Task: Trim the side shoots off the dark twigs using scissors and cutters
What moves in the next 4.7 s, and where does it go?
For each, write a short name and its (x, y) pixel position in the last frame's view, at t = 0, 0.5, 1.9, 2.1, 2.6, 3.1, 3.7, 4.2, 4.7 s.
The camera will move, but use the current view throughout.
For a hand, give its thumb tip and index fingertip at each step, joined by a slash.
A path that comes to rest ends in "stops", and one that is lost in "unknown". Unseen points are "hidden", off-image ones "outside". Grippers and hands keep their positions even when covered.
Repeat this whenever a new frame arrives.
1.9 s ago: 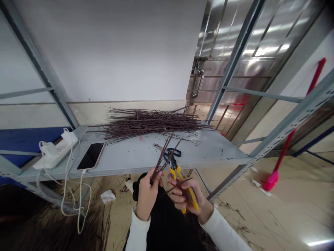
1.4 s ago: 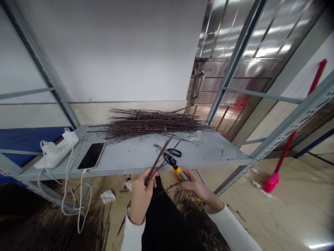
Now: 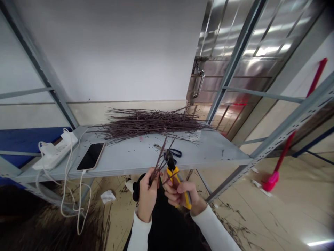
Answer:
bunch of dark twigs: (154, 176) (158, 179) (158, 176) (155, 175) (144, 173) (151, 172) (150, 174) (149, 152) (153, 134)
yellow-handled cutters: (175, 176) (181, 171) (176, 172) (180, 176) (281, 176) (207, 150) (184, 146) (188, 148) (188, 148)
left hand: (157, 172)/(160, 176) (163, 175)/(163, 183) (154, 179)/(159, 181) (156, 175)/(160, 181) (149, 169)/(150, 176) (155, 171)/(156, 181) (154, 170)/(156, 179) (157, 148)/(157, 157) (161, 119)/(165, 126)
right hand: (179, 193)/(173, 184) (179, 184)/(177, 172) (181, 182)/(177, 169) (181, 190)/(178, 183) (269, 171)/(270, 168) (202, 152)/(204, 150) (183, 148)/(184, 143) (186, 161)/(171, 169) (148, 172)/(147, 174)

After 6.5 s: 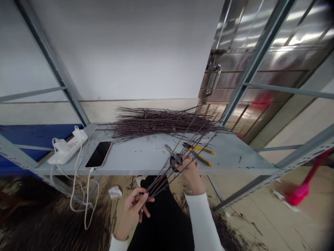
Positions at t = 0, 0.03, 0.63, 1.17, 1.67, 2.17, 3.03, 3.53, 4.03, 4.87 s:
bunch of dark twigs: (164, 174) (164, 175) (163, 147) (167, 153) (167, 157) (166, 155) (153, 159) (160, 159) (161, 154) (156, 154)
dark blue scissors: (174, 158) (174, 158) (193, 167) (186, 169) (176, 170) (175, 171) (177, 171) (171, 167) (167, 164) (158, 170)
left hand: (147, 194)/(146, 195) (147, 194)/(145, 195) (147, 178)/(145, 180) (158, 171)/(156, 172) (158, 175)/(157, 181) (158, 176)/(156, 178) (147, 176)/(147, 177) (153, 176)/(152, 179) (150, 174)/(148, 176) (149, 168)/(147, 161)
right hand: (176, 163)/(178, 158) (176, 164)/(178, 158) (192, 170)/(194, 167) (173, 168)/(178, 171) (163, 167)/(176, 169) stops

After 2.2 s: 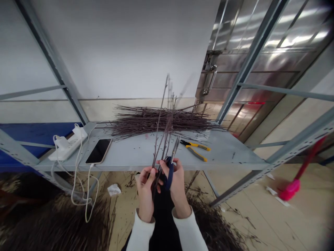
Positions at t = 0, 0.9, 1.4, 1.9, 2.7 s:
bunch of dark twigs: (163, 150) (151, 154) (158, 153) (159, 149) (154, 149)
dark blue scissors: (171, 164) (173, 164) (168, 161) (164, 158) (156, 164)
left hand: (155, 169)/(153, 171) (145, 168)/(145, 170) (151, 168)/(150, 172) (148, 167)/(146, 170) (147, 162)/(145, 156)

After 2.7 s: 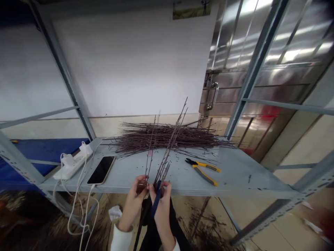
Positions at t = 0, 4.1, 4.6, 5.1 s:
dark blue scissors: (159, 188) (201, 147) (215, 159) (215, 193)
left hand: (149, 186)/(148, 178) (157, 186)/(156, 192) (152, 181)/(153, 187) unknown
right hand: (152, 184)/(160, 186) (193, 153)/(197, 159) (212, 163)/(214, 166) (210, 188)/(204, 199)

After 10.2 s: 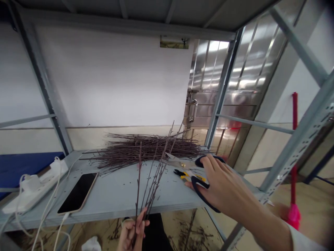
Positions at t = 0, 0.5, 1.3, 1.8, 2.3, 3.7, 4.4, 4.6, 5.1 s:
bunch of dark twigs: hidden hidden (150, 193) (150, 190) (154, 191) (159, 193) (162, 196) stops
dark blue scissors: (193, 172) (196, 172) (196, 175) (203, 175) (201, 177) (198, 191) (191, 183) (195, 183) (202, 174)
right hand: (188, 178)/(199, 170) (191, 179)/(201, 171) (204, 177)/(203, 173) (200, 179)/(211, 181) (199, 180)/(212, 184) (196, 197)/(202, 191) (191, 187)/(194, 181) (199, 182)/(197, 180) (204, 177)/(207, 179)

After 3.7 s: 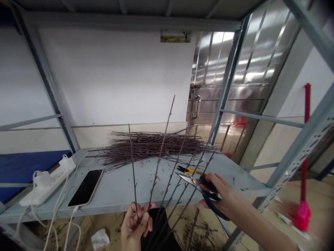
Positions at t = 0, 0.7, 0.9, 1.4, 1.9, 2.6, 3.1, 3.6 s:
bunch of dark twigs: (162, 188) (165, 191) (169, 189) (167, 190) (161, 190) (152, 169) (153, 175) (156, 178)
dark blue scissors: (200, 186) (194, 178) (197, 178) (204, 169) (216, 174) (170, 191) (165, 187) (171, 193)
left hand: (150, 212)/(139, 217) (155, 217)/(144, 225) (157, 222)/(146, 230) (156, 215)/(146, 219) (152, 204)/(148, 199) (149, 179)/(149, 172) (147, 181)/(148, 181) (154, 196)/(151, 197)
right hand: (199, 192)/(204, 186) (194, 182)/(197, 176) (201, 177)/(200, 175) (206, 172)/(210, 174) (207, 173)/(214, 179) (157, 192)/(158, 198) (150, 190)/(156, 195) (156, 194)/(162, 199)

